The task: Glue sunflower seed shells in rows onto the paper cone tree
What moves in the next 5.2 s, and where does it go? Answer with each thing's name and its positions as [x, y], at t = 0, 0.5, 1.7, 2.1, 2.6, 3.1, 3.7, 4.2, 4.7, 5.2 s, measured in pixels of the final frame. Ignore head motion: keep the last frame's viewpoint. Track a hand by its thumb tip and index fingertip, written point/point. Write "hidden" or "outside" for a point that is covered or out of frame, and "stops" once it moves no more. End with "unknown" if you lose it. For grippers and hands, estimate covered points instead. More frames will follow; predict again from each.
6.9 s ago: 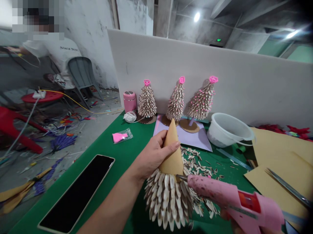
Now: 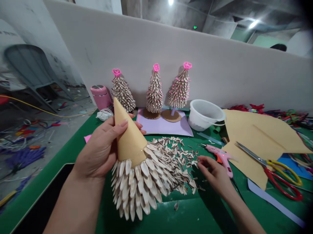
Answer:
paper cone tree with seed shells: [134, 162] [144, 165] [162, 163] stops
sunflower seed shell: hidden hidden [172, 158] [167, 161] [167, 162] stops
left hand: [133, 123]/[133, 119] [143, 126]/[143, 121] [165, 130]/[161, 130] stops
right hand: [200, 164]/[198, 159] [185, 163]/[185, 162] [182, 164]/[173, 164] [177, 168]/[169, 168] [176, 171]/[167, 168] stops

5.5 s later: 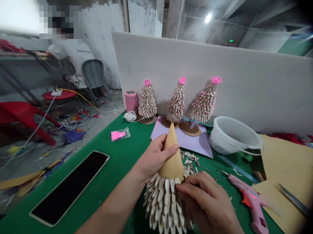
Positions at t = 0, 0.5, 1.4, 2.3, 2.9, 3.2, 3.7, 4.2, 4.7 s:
paper cone tree with seed shells: [170, 179] [171, 179] [171, 179] [150, 159] [152, 159] [153, 160] [157, 165] [180, 195] [180, 194]
sunflower seed shell: hidden hidden hidden hidden hidden [199, 169] [203, 170] [202, 156] [199, 153]
left hand: [181, 145]/[178, 143] [181, 145]/[177, 143] [181, 145]/[177, 143] [153, 128]/[150, 124] [156, 129]/[154, 126] [157, 129]/[154, 125] [162, 131]/[159, 127] [190, 156]/[193, 152] [193, 162]/[197, 155]
right hand: [185, 194]/[177, 187] [185, 192]/[177, 187] [186, 196]/[177, 188] [201, 178]/[198, 176] [190, 184]/[188, 185] [199, 173]/[197, 171] [207, 170]/[202, 167] [205, 157]/[204, 157] [203, 154]/[200, 146]

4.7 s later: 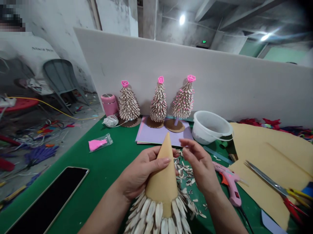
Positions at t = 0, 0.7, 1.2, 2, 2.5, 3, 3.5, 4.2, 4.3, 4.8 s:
paper cone tree with seed shells: [162, 194] [137, 184] [159, 194] [158, 191] [146, 183] stops
sunflower seed shell: [178, 150] [176, 150] [175, 151] [186, 151] [163, 182] [159, 182] stops
left hand: [172, 159]/[177, 152] [144, 141]/[151, 135] [170, 157]/[177, 151] [167, 152]/[169, 147] [155, 143]/[155, 140] [156, 144]/[155, 142] stops
right hand: [182, 150]/[180, 142] [182, 161]/[182, 157] [180, 156]/[176, 147] [189, 158]/[188, 157] [172, 189]/[164, 189] [168, 189]/[161, 188] [167, 192]/[159, 190] stops

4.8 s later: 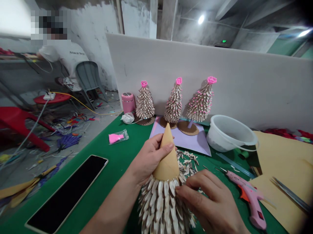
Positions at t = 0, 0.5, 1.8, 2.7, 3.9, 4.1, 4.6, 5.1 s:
paper cone tree with seed shells: [165, 181] [166, 182] [166, 182] [152, 172] [156, 173] [157, 172] [163, 176] [164, 176]
left hand: [178, 144]/[174, 143] [178, 145]/[174, 142] [175, 143]/[175, 139] [155, 131]/[156, 125] [162, 136]/[162, 128] [162, 136]/[162, 128] [169, 140]/[169, 133] [170, 139]/[169, 134]
right hand: [186, 194]/[177, 191] [186, 195]/[177, 193] [223, 182]/[219, 172] [193, 172]/[193, 170] [201, 160]/[200, 160] [208, 157]/[206, 157] [212, 166]/[212, 162] [193, 171]/[190, 170]

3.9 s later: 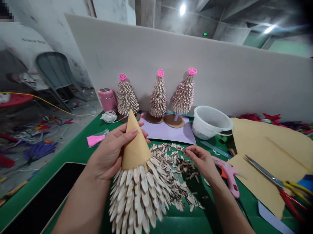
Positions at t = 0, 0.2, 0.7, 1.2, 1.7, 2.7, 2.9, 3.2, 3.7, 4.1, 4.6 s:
paper cone tree with seed shells: [137, 172] [138, 170] [145, 174] [145, 174] [146, 173] [144, 176] [144, 174] [143, 171] [145, 165] [147, 165] [148, 165]
sunflower seed shell: hidden hidden hidden hidden hidden [187, 147] [178, 156] [167, 168] [166, 165] stops
left hand: [142, 132]/[142, 123] [142, 132]/[143, 124] [150, 135]/[150, 129] [150, 135]/[151, 129] [151, 135]/[152, 130] [150, 135]/[152, 131] [150, 134]/[151, 130] [149, 134]/[149, 127] [151, 136]/[148, 127] [152, 136]/[149, 129] [155, 140]/[152, 131]
right hand: [186, 151]/[185, 151] [192, 147]/[191, 147] [194, 155]/[194, 152] [180, 162]/[177, 161] [175, 160]/[176, 159] [187, 147]/[186, 151] [178, 159]/[177, 158] [168, 169]/[171, 178] [169, 165]/[171, 174] [168, 164]/[171, 175] [166, 166]/[172, 178]

